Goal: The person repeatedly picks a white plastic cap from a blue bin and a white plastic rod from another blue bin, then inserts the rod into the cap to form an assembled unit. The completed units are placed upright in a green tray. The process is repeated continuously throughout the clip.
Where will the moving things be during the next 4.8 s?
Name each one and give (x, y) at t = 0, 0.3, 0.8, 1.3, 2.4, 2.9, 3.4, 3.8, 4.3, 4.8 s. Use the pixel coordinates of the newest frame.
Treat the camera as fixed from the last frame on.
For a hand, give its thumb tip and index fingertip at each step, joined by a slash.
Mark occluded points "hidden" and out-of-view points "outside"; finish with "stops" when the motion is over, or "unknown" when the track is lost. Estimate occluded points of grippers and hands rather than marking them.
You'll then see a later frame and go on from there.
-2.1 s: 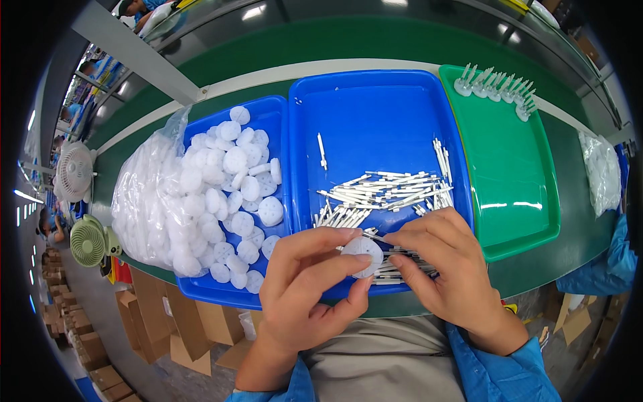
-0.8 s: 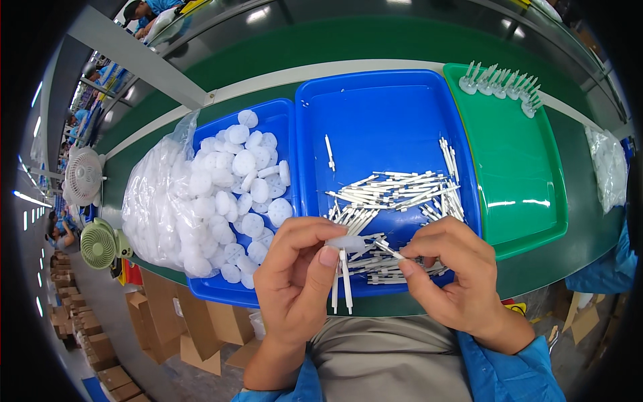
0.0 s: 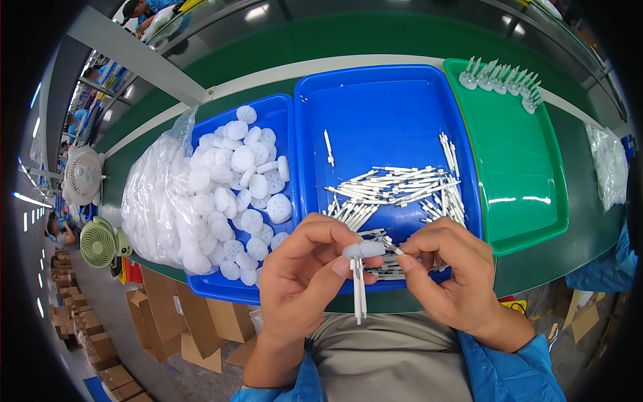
white round plastic cap: (364, 249) (365, 238) (362, 229) (370, 242) (369, 240) (371, 242) (353, 224) (361, 220) (377, 227) (380, 231)
white plastic rod: (399, 251) (395, 255) (390, 249) (381, 251) (379, 255) (380, 258) (365, 245) (371, 252) (392, 261) hidden
white plastic rod: hidden hidden hidden hidden hidden hidden hidden (415, 235) (394, 234) (392, 237)
left hand: (341, 251)/(352, 230) (343, 247)/(355, 224) (349, 245)/(348, 220) (367, 256)/(360, 236) (366, 260)/(358, 231) (367, 267)/(369, 237) (342, 240)/(336, 221) (341, 229)/(338, 210) (355, 242)/(356, 216) (363, 251)/(362, 228)
right hand: (403, 261)/(406, 251) (405, 264)/(408, 253) (397, 265)/(394, 241) (381, 262)/(386, 251) (383, 259)/(383, 245) (383, 264)/(383, 248) (402, 245)/(404, 233) (410, 242)/(412, 232) (393, 246)/(404, 235) (395, 250)/(401, 237)

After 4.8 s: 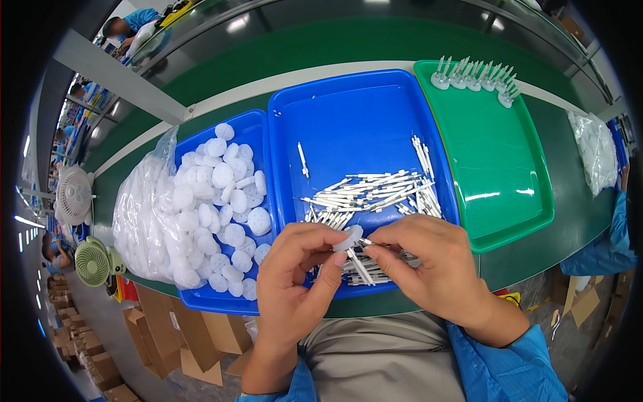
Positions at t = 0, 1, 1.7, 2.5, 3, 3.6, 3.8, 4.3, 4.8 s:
white round plastic cap: (348, 238) (344, 246) (342, 245) (494, 101) (489, 98) stops
white round plastic cap: (258, 221) (258, 221) (258, 221) (258, 221) (258, 214) (328, 234) (337, 233) (347, 239) (353, 248)
white plastic rod: (368, 242) (357, 249) (357, 257) (502, 93) hidden hidden hidden hidden hidden
white plastic rod: hidden hidden hidden hidden (425, 234) (360, 252) (358, 251) (362, 247) (364, 254)
left hand: (341, 258)/(338, 235) (344, 257)/(334, 242) (341, 261)/(335, 229) (253, 239)/(241, 209) (254, 231)/(251, 210) (317, 247)/(319, 226) (326, 248)/(326, 224) (345, 258)/(338, 237) (351, 260)/(344, 245)
right hand: (372, 254)/(376, 241) (364, 256)/(367, 249) (361, 263)/(361, 250) (494, 108)/(501, 95) (427, 242)/(432, 230) (368, 265)/(370, 248) (368, 264)/(370, 249) stops

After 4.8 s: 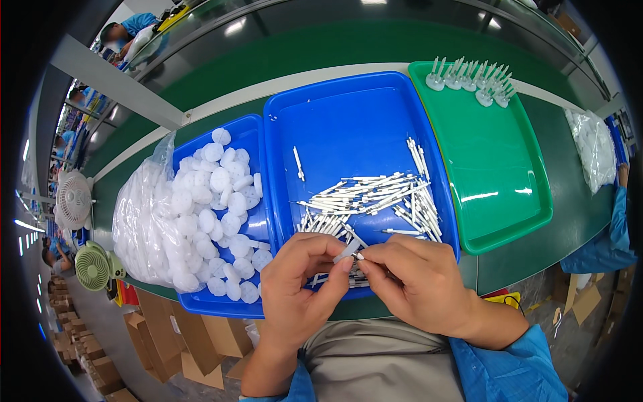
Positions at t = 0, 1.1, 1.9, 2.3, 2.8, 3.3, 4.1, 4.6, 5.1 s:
white round plastic cap: (348, 250) (336, 247) (344, 241) (346, 246) (345, 254) (344, 249) (346, 250) (332, 239) (340, 239)
white plastic rod: (360, 256) hidden (353, 271) (354, 276) (364, 289) hidden hidden (343, 272) (344, 272)
white plastic rod: hidden hidden (372, 251) (365, 253) (360, 259) (356, 257) (357, 264) (335, 276) hidden
white plastic rod: hidden hidden hidden hidden hidden hidden hidden (398, 247) (372, 252)
left hand: (347, 262)/(340, 248) (338, 265)/(331, 240) (333, 254)/(329, 229) (337, 263)/(335, 241) (347, 265)/(337, 250) (345, 267)/(336, 252) (349, 266)/(333, 246) (323, 251)/(323, 232) (327, 248)/(326, 222)
right hand: (365, 266)/(367, 256) (383, 261)/(383, 236) (369, 262)/(380, 251) (367, 264)/(370, 253) (362, 269)/(365, 261) (360, 267)/(361, 253) (360, 273)/(361, 258) (400, 252)/(403, 240) (373, 260)/(372, 248)

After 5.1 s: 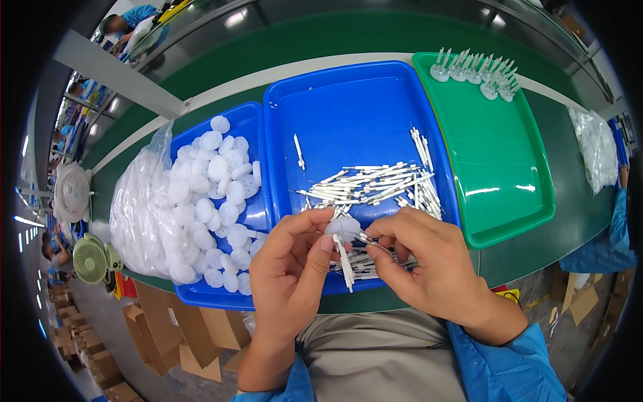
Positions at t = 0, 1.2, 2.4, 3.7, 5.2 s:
white round plastic cap: (343, 229) (345, 243) (332, 226) (339, 228) (342, 231)
white plastic rod: (374, 243) (360, 250) (352, 249) hidden hidden
left hand: (328, 238)/(327, 212) (344, 253)/(336, 241) (329, 246)/(319, 227) (327, 238)/(325, 211) (335, 249)/(333, 226)
right hand: (375, 252)/(375, 239) (363, 260)/(371, 255) (385, 249)/(389, 234) (383, 247)/(379, 233) (371, 250)/(374, 242)

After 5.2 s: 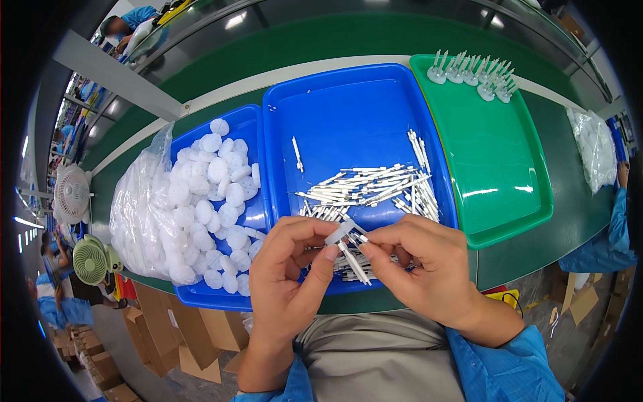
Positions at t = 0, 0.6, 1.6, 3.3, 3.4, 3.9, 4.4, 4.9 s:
white round plastic cap: (340, 233) (341, 239) (333, 239) (373, 228) (386, 201) (493, 94) (488, 95) hidden
white plastic rod: (364, 239) (359, 244) (353, 251) hidden hidden hidden hidden hidden
left hand: (332, 251)/(331, 228) (346, 251)/(335, 235) (341, 260)/(331, 235) (333, 251)/(316, 215) (323, 250)/(304, 213) (251, 241)/(240, 230) (259, 238)/(256, 224) (257, 232)/(255, 221)
right hand: (369, 251)/(372, 243) (361, 256)/(369, 247) (357, 256)/(356, 242) (393, 233)/(378, 201) (401, 213)/(392, 179) (489, 97)/(492, 79) (483, 95)/(484, 89) (477, 90)/(479, 97)

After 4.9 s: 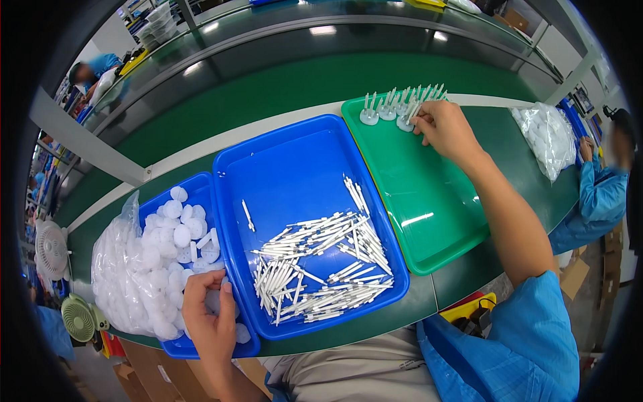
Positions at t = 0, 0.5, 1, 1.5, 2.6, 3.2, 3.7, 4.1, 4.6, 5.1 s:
white round plastic cap: (214, 299) (213, 300) (213, 300) (203, 306) (294, 277) (298, 279) (302, 286) stops
white plastic rod: hidden hidden hidden hidden (318, 282) (315, 282) (314, 289) (312, 288) (310, 296) (312, 298)
left hand: (224, 287)/(222, 278) (224, 286)/(221, 276) (223, 285)/(221, 277) (206, 286)/(207, 279) (286, 285)/(281, 266) (300, 296)/(289, 277) (303, 296)/(292, 283) (303, 295)/(293, 283) (302, 301)/(287, 278) (301, 302)/(292, 284)
right hand: (412, 120)/(416, 125) (414, 120)/(416, 125) (417, 138)/(418, 132) (414, 149)/(410, 129) (327, 289)/(325, 279) (319, 292)/(324, 281) (319, 299)/(321, 290) (319, 295)/(325, 292) (314, 301)/(311, 290) (314, 305)/(313, 293)

